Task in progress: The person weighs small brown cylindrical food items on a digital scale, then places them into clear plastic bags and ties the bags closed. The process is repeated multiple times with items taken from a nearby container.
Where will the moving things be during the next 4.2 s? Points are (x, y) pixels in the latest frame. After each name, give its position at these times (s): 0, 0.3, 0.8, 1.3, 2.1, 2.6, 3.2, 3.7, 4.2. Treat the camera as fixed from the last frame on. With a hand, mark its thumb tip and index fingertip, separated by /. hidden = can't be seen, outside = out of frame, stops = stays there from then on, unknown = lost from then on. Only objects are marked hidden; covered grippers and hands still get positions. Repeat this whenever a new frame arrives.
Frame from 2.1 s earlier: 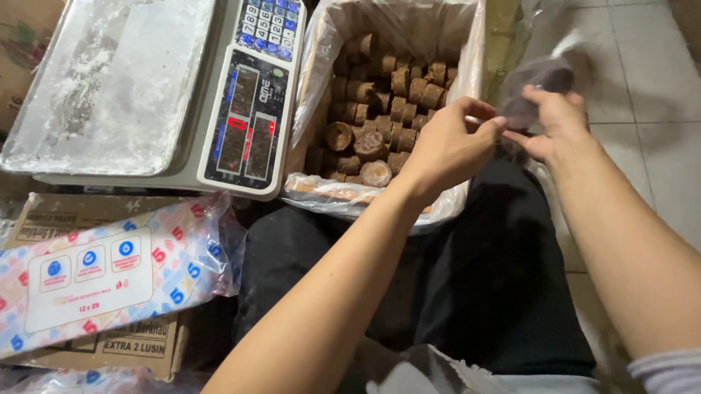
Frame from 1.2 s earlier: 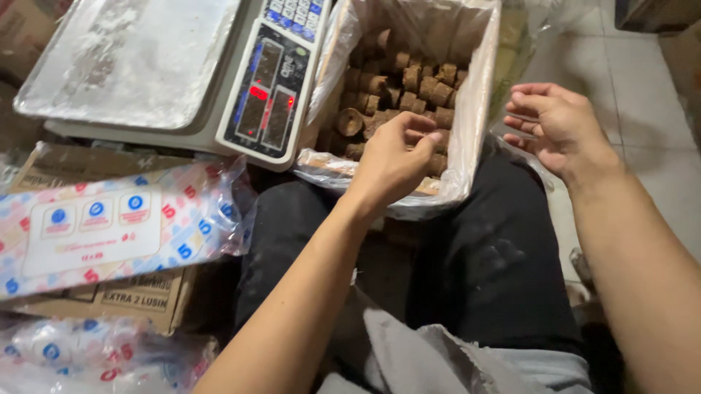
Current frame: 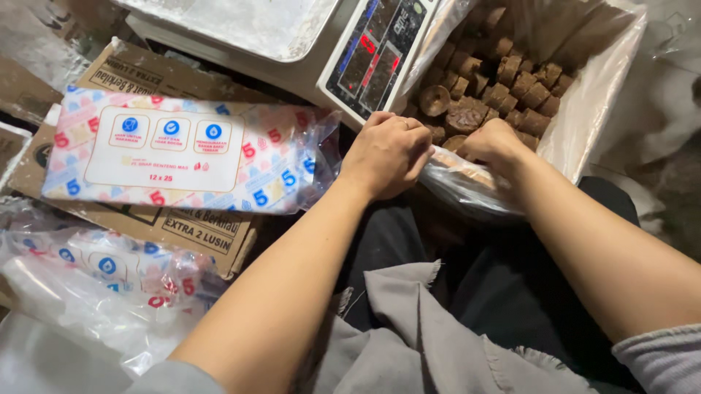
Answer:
stack of brown sugar discs: (466, 116) (461, 118) (447, 125) (421, 95) (434, 8) (230, 3) (243, 9) (248, 12) (248, 12)
right hand: (456, 157)/(472, 154) (466, 118)/(477, 106) (447, 127)/(463, 122) (420, 93)/(428, 86) outside outside outside outside (477, 60)/(474, 62)

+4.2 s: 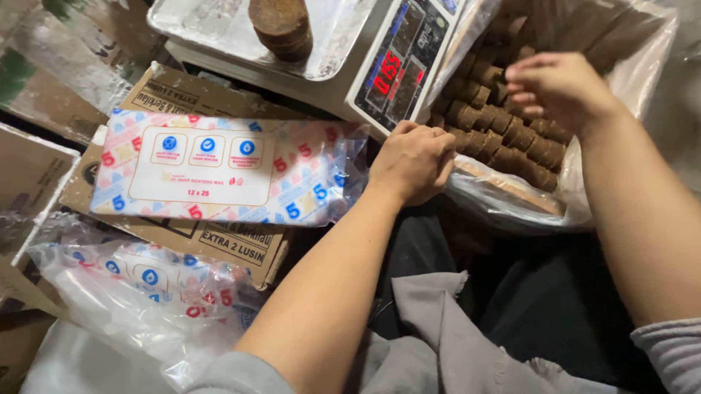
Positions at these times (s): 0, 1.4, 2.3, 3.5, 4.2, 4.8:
stack of brown sugar discs: hidden (485, 131) outside outside stops
small brown sugar piece: hidden hidden hidden hidden (463, 132) (471, 31)
left hand: (452, 155)/(447, 154) (454, 156)/(448, 155) (438, 153)/(434, 144) (449, 155)/(441, 149) (448, 157)/(442, 149) (447, 155)/(443, 142)
right hand: (508, 73)/(505, 75) (472, 161)/(487, 127) outside (522, 84)/(528, 73) (452, 142)/(458, 133) (454, 42)/(462, 33)

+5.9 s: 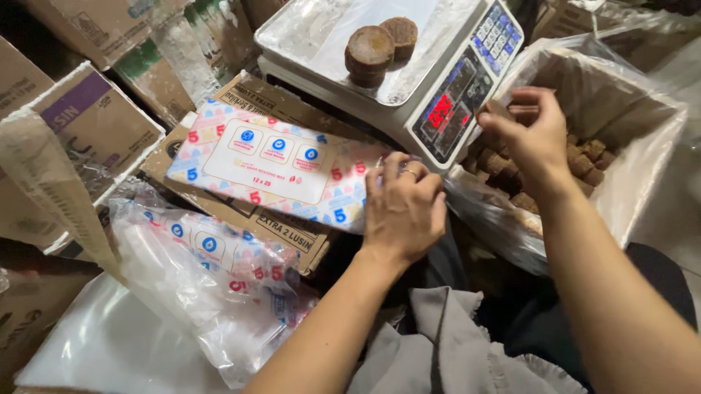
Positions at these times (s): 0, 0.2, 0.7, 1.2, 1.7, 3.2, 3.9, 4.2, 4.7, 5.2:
small brown sugar piece: (498, 113) (522, 149) (532, 159) (527, 156) hidden hidden hidden hidden hidden hidden
dark brown sugar disc: hidden hidden hidden hidden hidden hidden (509, 157) (532, 153) (553, 66) outside
golden brown sugar disc: (370, 46) (370, 46) (370, 46) (370, 46) (370, 46) (370, 46) (370, 46) (370, 46) (370, 46) (384, 33)
left hand: (444, 197)/(438, 186) (426, 204)/(418, 192) (374, 183)/(368, 181) (348, 182)/(328, 161) (354, 184)/(329, 175) (377, 168)/(359, 156) (394, 166)/(384, 155) (450, 176)/(437, 164) (490, 118)/(449, 99) (401, 72)/(380, 7)
right hand: (484, 120)/(512, 94) (509, 154)/(537, 134) (516, 164)/(546, 146) (516, 165)/(548, 139) (559, 153)/(568, 103) (496, 164)/(500, 145) (495, 171)/(520, 150) (530, 169)/(555, 145) (541, 88)/(561, 56) (408, 11)/outside

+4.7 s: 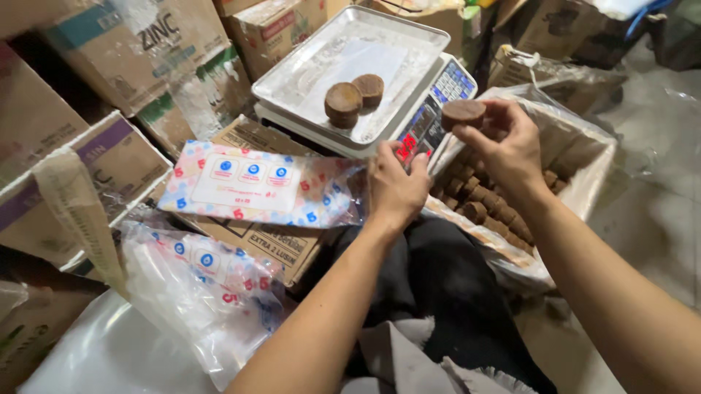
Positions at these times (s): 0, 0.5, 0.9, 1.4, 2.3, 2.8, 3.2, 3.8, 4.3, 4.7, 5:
dark brown sugar disc: (463, 114) (369, 60) (371, 74) stops
golden brown sugar disc: (343, 97) (347, 91) (322, 66) (411, 159) hidden hidden hidden hidden hidden hidden hidden
clear plastic bag: hidden hidden hidden hidden hidden (341, 182) (350, 185) (439, 167) (434, 172) (397, 162) (336, 160)
left hand: (424, 153)/(395, 139) (362, 120)/(344, 72) (345, 75)/(317, 56) (422, 179)/(405, 125) (364, 189)/(360, 172) (324, 188)/(318, 171) (334, 181)/(327, 167) (438, 148)/(435, 156) (394, 127)/(406, 144) (381, 144)/(373, 136) (303, 136)/(315, 127)
right hand: (459, 130)/(475, 107) (368, 74)/(384, 54) (393, 78)/(409, 52) (434, 162)/(417, 163) (466, 194)/(465, 189) (338, 181)/(355, 196) (364, 181)/(366, 187) (442, 170)/(457, 175) (476, 156)/(468, 155) (409, 172)/(409, 145) (358, 130)/(354, 114)

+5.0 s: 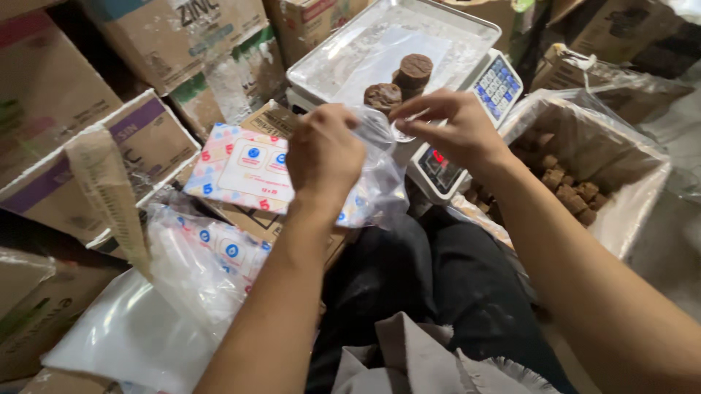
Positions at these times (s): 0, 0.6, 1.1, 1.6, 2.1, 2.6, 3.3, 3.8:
stack of brown sugar discs: (382, 98) (380, 94) (362, 88) (352, 112) (342, 127) (339, 159) (342, 172) hidden
stack of brown sugar discs: (411, 84) (411, 84) (407, 84) (404, 84) (401, 84) (410, 64) (359, 109) (363, 111)
dark brown sugar disc: (415, 67) (415, 67) (414, 66) (414, 64) (413, 63) (416, 51) (364, 90) (367, 99)
clear plastic bag: (375, 159) (349, 155) (379, 160) (362, 167) (355, 169) (346, 154) (351, 177) (363, 185)
left hand: (342, 130)/(356, 121) (307, 141)/(317, 128) (340, 117)/(362, 98) (340, 111)/(355, 108) (346, 116)/(340, 112) (322, 121)/(328, 93) (347, 125)/(359, 105) (362, 121)/(367, 97)
right hand: (401, 128)/(397, 110) (369, 109)/(393, 81) (366, 116)/(359, 54) (368, 114)/(344, 91) (391, 81)/(417, 31) (392, 73)/(416, 46) (346, 116)/(364, 74) (365, 130)/(345, 96)

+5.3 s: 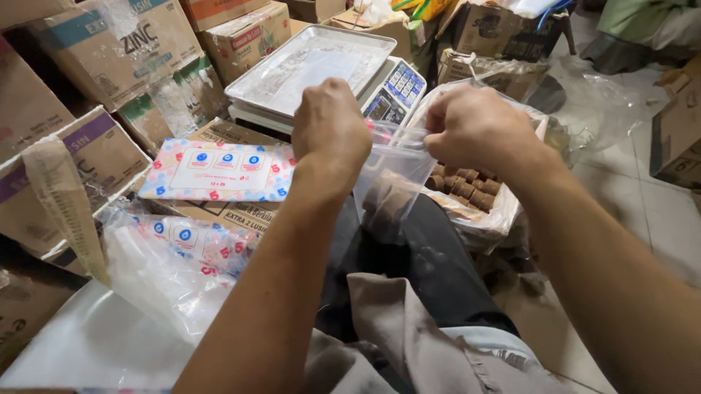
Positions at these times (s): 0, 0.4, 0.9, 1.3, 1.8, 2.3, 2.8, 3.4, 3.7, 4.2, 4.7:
clear plastic bag: (390, 184) (399, 184) (401, 189) (432, 168) (425, 164) (441, 192) (496, 145) (414, 156) (420, 161) (404, 180) (404, 186)
left hand: (344, 111)/(341, 106) (376, 127)/(365, 127) (400, 132)/(394, 131) (411, 212)/(421, 159) (426, 193)/(432, 188) (418, 205)/(416, 194) (462, 115)/(461, 116) (412, 144)/(404, 148) (419, 143)/(427, 147) (412, 176)/(404, 172) (397, 194)/(394, 189)
right hand: (438, 145)/(434, 141) (478, 88)/(477, 73) (380, 232)/(404, 149) (420, 172)/(405, 156) (443, 194)/(395, 144) (453, 205)/(463, 200) (453, 139)/(440, 133) (408, 160)/(409, 165) (430, 146)/(423, 159) (418, 165)/(408, 178) (393, 191)/(401, 181)

